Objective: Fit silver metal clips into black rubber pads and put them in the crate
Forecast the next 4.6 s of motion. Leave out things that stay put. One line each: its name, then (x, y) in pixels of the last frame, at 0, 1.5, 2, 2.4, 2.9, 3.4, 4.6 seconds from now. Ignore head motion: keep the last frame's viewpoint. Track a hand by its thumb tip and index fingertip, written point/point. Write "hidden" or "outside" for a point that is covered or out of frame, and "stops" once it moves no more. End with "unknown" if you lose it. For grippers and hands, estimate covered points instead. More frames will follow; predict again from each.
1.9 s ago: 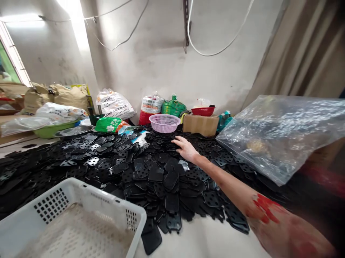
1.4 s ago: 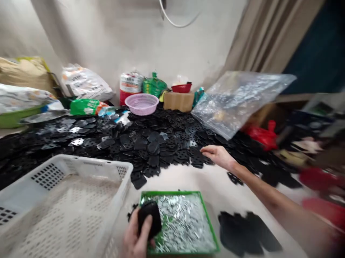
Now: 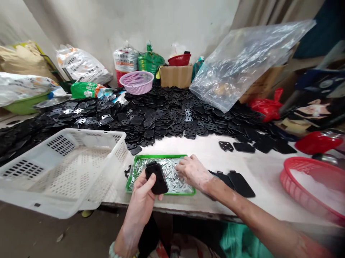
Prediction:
black rubber pad: (157, 178) (138, 186) (139, 187) (153, 187) (155, 187) (157, 192) (134, 194)
left hand: (155, 173)/(157, 172) (138, 182)/(140, 180) (139, 182)/(141, 180) (154, 182)/(156, 179) (156, 183)/(157, 181) (158, 186)/(161, 185) (119, 183)/(133, 175)
right hand: (181, 173)/(181, 174) (164, 182)/(166, 184) (167, 177)/(164, 181) (157, 170)/(154, 165) (160, 170)/(155, 170) (160, 175)/(157, 170) (161, 184)/(160, 186)

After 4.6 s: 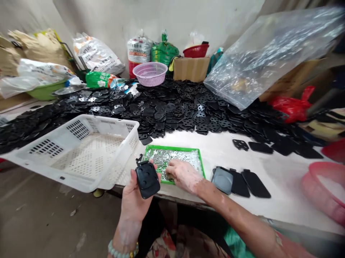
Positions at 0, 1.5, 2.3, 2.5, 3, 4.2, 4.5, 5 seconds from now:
black rubber pad: (147, 180) (152, 183) (164, 180) (164, 180) (162, 179) (159, 198) (134, 200) (67, 182)
left hand: (134, 168)/(147, 163) (140, 173)/(153, 166) (164, 177)/(159, 163) (168, 176)/(160, 163) (169, 176)/(158, 162) (146, 178)/(162, 178) (119, 175)/(143, 174) (52, 161)/(88, 154)
right hand: (172, 174)/(170, 177) (170, 168)/(169, 170) (166, 171)/(160, 167) (170, 166)/(166, 166) (170, 172)/(166, 167) (156, 177)/(149, 174) (136, 202)/(124, 177) (74, 158)/(71, 163)

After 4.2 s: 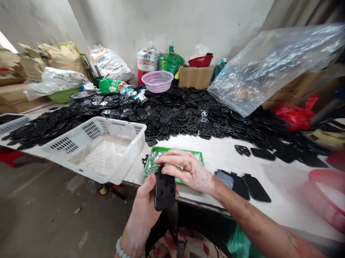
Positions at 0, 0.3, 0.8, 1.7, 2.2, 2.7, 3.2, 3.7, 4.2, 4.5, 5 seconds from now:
black rubber pad: (165, 189) (146, 187) (98, 169) (100, 141) (101, 140) (100, 140) (98, 141) (96, 143) (97, 143) (96, 141) (99, 139)
left hand: (154, 172)/(167, 174) (132, 168)/(151, 168) (82, 153)/(108, 149) (85, 168)/(86, 156) (88, 168)/(85, 157) stops
right hand: (163, 170)/(157, 168) (147, 188)/(137, 168) (99, 151)/(96, 154) (99, 134)/(102, 136) (100, 133)/(104, 134) unknown

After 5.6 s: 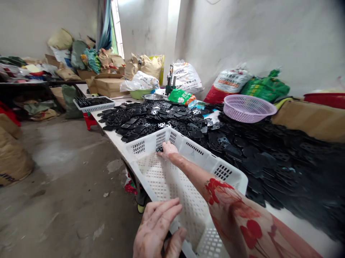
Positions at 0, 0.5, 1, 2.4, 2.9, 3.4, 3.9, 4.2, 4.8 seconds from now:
left hand: (181, 229)/(181, 208) (179, 226)/(183, 207) outside outside outside outside outside outside outside
right hand: (158, 154)/(162, 148) (158, 148)/(163, 147) (281, 191)/(266, 178) unknown

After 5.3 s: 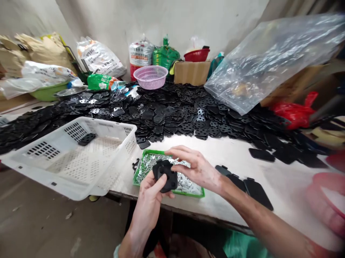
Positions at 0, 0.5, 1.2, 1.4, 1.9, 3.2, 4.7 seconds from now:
black rubber pad: (163, 176) (169, 183) (168, 185) (168, 187) (168, 188) (144, 179) (149, 179)
black perforated plate: (168, 177) (168, 178) (168, 182) (168, 184) (168, 185) (139, 178) (143, 180)
left hand: (167, 174)/(169, 169) (171, 178)/(174, 175) (167, 181)/(167, 174) (168, 182)/(170, 177) (169, 183)/(171, 179) (142, 172)/(148, 171) (148, 171)/(152, 171)
right hand: (172, 168)/(164, 158) (173, 169)/(172, 172) (175, 173)/(172, 172) (175, 175)/(171, 172) (173, 177)/(170, 174) (175, 169)/(172, 174) (170, 160)/(170, 161)

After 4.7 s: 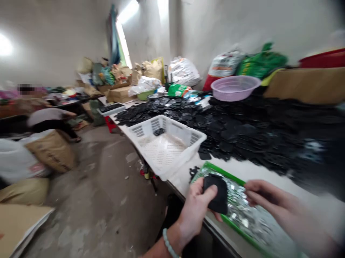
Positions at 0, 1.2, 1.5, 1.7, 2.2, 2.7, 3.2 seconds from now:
black rubber pad: (216, 194) (236, 214) (241, 214) (236, 208) (240, 213) (212, 193) (212, 195)
black perforated plate: (216, 192) (236, 210) (241, 211) (236, 205) (238, 208) (212, 190) (211, 192)
left hand: (219, 186)/(220, 188) (236, 201)/(240, 205) (242, 205)/(247, 207) (240, 207)/(226, 191) (226, 194)/(238, 199) (209, 184)/(211, 178) (221, 195)/(208, 176)
right hand: (247, 190)/(244, 190) (259, 194)/(255, 190) (259, 196)/(258, 197) (259, 196)/(260, 200) (252, 199)/(242, 186) (243, 195)/(236, 194) (240, 207)/(235, 209)

